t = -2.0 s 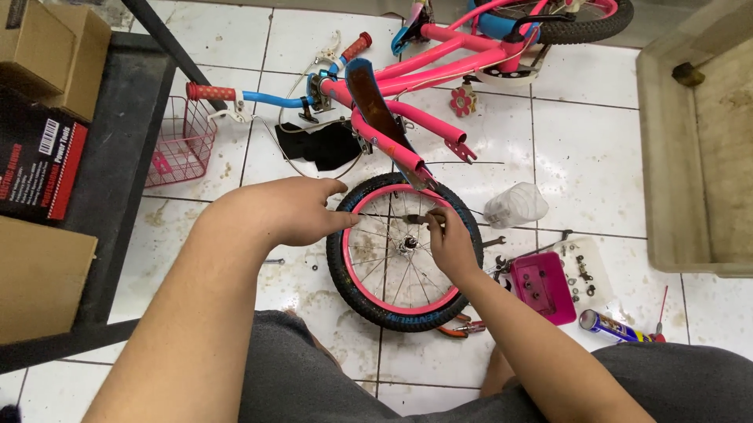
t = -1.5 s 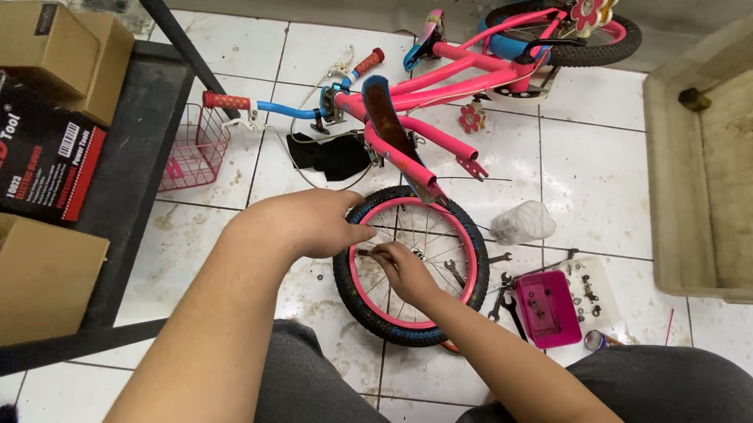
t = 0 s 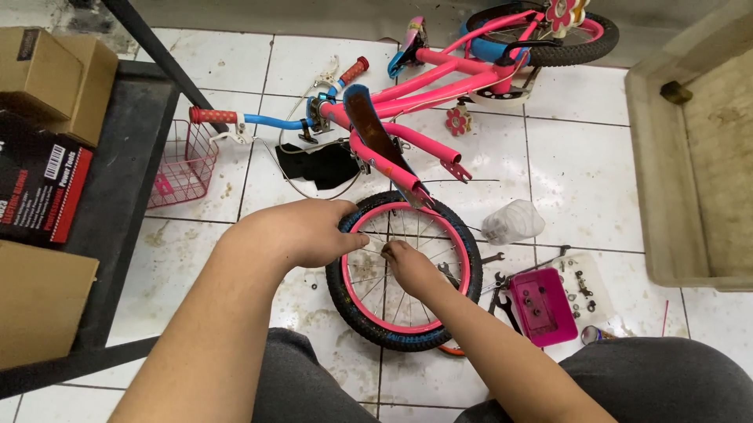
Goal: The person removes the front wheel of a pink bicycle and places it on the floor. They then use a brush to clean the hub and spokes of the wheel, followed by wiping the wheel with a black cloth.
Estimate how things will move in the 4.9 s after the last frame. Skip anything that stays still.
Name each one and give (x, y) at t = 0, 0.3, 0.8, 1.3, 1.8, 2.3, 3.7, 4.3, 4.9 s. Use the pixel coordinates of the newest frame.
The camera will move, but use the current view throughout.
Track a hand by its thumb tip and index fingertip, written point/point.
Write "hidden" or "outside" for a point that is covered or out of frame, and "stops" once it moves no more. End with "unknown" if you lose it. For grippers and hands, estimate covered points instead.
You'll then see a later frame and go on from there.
bicycle wheel with pink rim and black tire: (404, 270) (406, 270) (409, 268) (413, 267) (417, 271) (419, 268) (407, 279) (411, 270) (413, 269)
small paintbrush: (388, 251) (381, 229) (404, 220) (415, 222) (430, 216) (448, 223) (459, 251) (453, 273) (441, 284)
left hand: (354, 241)/(344, 214) (357, 242)/(344, 215) (355, 239)/(341, 212) (356, 242)/(341, 213) (361, 242)/(347, 214) (360, 238)/(345, 211) (355, 246)/(343, 217) (341, 246)/(330, 215) (338, 245)/(327, 216)
right hand: (386, 255)/(384, 249) (383, 235)/(382, 230) (403, 221)/(402, 218) (422, 216)/(420, 219) (434, 220)/(431, 215) (455, 229)/(452, 224) (460, 238)/(461, 238) (450, 261)/(453, 264) (437, 266)/(443, 271)

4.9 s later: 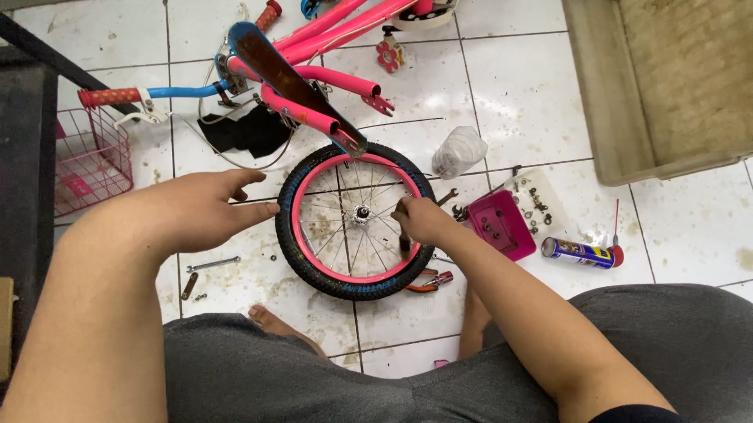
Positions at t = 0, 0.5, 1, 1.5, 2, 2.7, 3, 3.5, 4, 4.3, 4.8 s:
bicycle wheel with pink rim and black tire: (356, 221) (355, 222) (351, 223) (345, 218) (338, 216) (340, 215) (345, 216) (351, 217) (346, 228) stops
small paintbrush: (404, 233) (374, 249) (349, 251) (325, 229) (325, 197) (331, 188) (340, 183) (351, 190) (349, 205) (359, 175) (360, 172)
left hand: (265, 211)/(253, 183) (266, 210)/(253, 181) (266, 214)/(249, 189) (260, 213)/(249, 186) (262, 213)/(250, 187) (266, 215)/(256, 189) (271, 214)/(258, 189) (276, 213)/(262, 186) stops
right hand: (396, 216)/(404, 219) (373, 233)/(376, 235) (343, 242)/(342, 240) (326, 215)/(323, 213) (332, 194)/(328, 188) (330, 192)/(325, 186) (339, 187)/(334, 180) (353, 201)/(347, 196) (348, 210)/(341, 203) (361, 186)/(356, 181) (367, 180)/(362, 171)

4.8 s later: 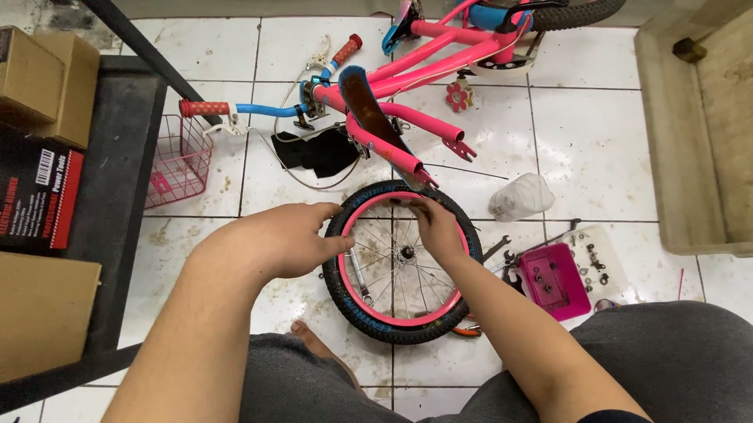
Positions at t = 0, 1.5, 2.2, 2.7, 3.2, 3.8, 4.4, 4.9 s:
small paintbrush: (409, 203) (408, 220) (400, 246) (377, 257) (378, 249) (417, 255) (395, 275) (402, 271)
right hand: (415, 212)/(411, 203) (411, 211)/(408, 209) (397, 226)/(395, 223) (381, 262)/(378, 258) (380, 259)/(378, 256) (417, 250)/(418, 246) (401, 296)/(392, 292) (409, 299)/(396, 291)

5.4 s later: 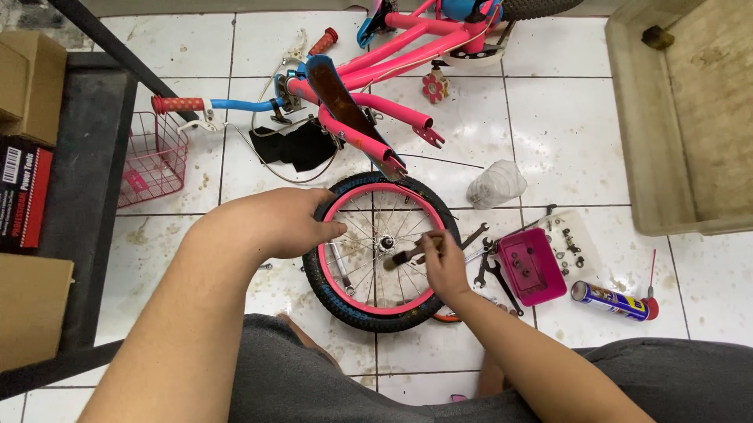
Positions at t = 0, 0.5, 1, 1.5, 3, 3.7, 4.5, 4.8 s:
small paintbrush: (409, 254) (419, 245) (414, 247) (414, 246) (411, 247) (409, 246) (406, 222) (404, 215)
right hand: (426, 241)/(425, 238) (435, 241)/(437, 238) (432, 245)/(436, 242) (435, 241)/(441, 244) (437, 244)/(442, 247) (434, 240)/(439, 244) (423, 217)/(422, 212) (427, 210)/(426, 205)

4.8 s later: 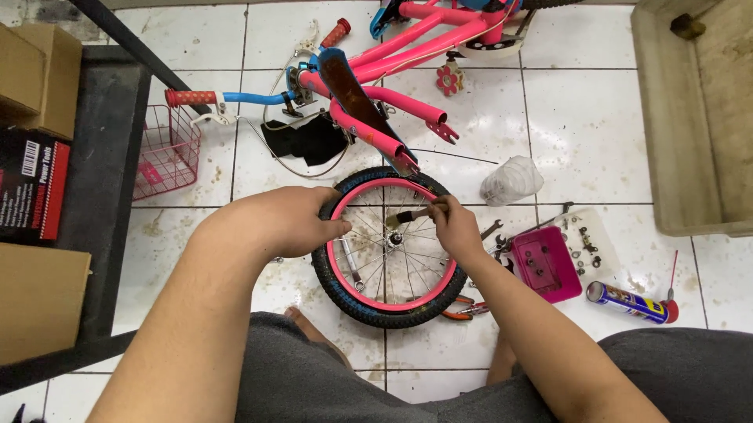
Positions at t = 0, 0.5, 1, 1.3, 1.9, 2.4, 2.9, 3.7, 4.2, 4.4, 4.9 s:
small paintbrush: (412, 215) (407, 203) (416, 191) (415, 188) (438, 205) (456, 227) (453, 236) (318, 183) (208, 106) (220, 128) hidden
black cloth: (306, 139) (306, 139) (306, 139) (306, 139) (306, 139) (306, 139) (306, 139) (306, 139) (306, 139) (306, 139) (295, 127)
left hand: (340, 231)/(326, 202) (336, 234)/(321, 206) (334, 235)/(323, 206) (335, 238)/(323, 209) (334, 237)/(322, 207) (331, 236)/(321, 205) (322, 236)/(311, 206) (355, 194)/(352, 186) (216, 153)/(229, 152) (216, 164)/(228, 171) (219, 194)/(248, 206)
right hand: (435, 211)/(434, 205) (425, 201)/(424, 196) (419, 195)/(418, 188) (419, 199)/(419, 190) (447, 216)/(445, 209) (467, 228)/(464, 223) (460, 239)/(460, 236) (343, 212)/(346, 205) (327, 199)/(326, 189) (320, 184)/(316, 172) (314, 158)/(314, 150)

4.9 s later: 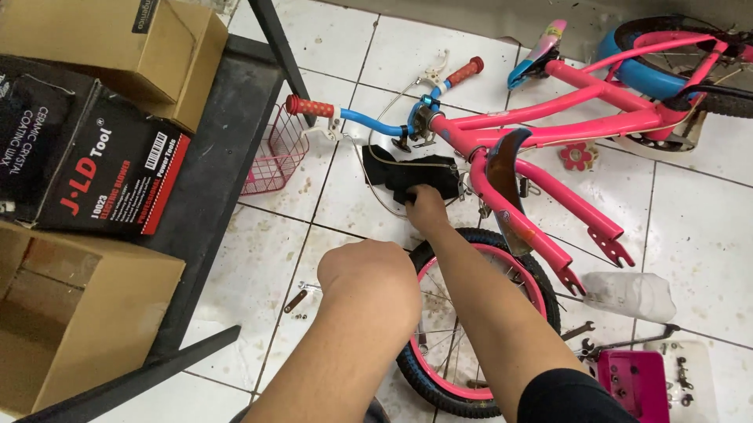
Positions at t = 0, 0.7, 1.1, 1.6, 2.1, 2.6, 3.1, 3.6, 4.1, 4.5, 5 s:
bicycle wheel with pink rim and black tire: (475, 322) (475, 322) (464, 320) (456, 302) (458, 308) (467, 308) (467, 309) (469, 321) (478, 309) (470, 305) (465, 310)
small paintbrush: hidden hidden (409, 285) (354, 306) (360, 330) (360, 322) (364, 312) (367, 321) (372, 322) (368, 315) (365, 317)
black cloth: (412, 176) (500, 288) (493, 335) (553, 322) (461, 308) (476, 272) (437, 315) (432, 295) (433, 304) (440, 372) (439, 392)
left hand: (374, 294)/(388, 302) (382, 318)/(381, 314) (408, 335)/(413, 307) (405, 333)/(367, 324) (422, 352)/(391, 347) (424, 345)/(393, 332) (404, 337)/(393, 326) (407, 328)/(396, 326) (407, 328)/(407, 323) (396, 317)/(392, 322) (404, 313)/(388, 321)
right hand: (409, 202)/(408, 191) (502, 263)/(498, 248) (481, 343)/(467, 318) (528, 296)/(520, 284) (432, 305)/(428, 289) (454, 258)/(461, 243) (401, 318)/(410, 289) (413, 313)/(414, 282) (404, 301)/(420, 275) (425, 374)/(417, 355) (436, 404)/(420, 364)

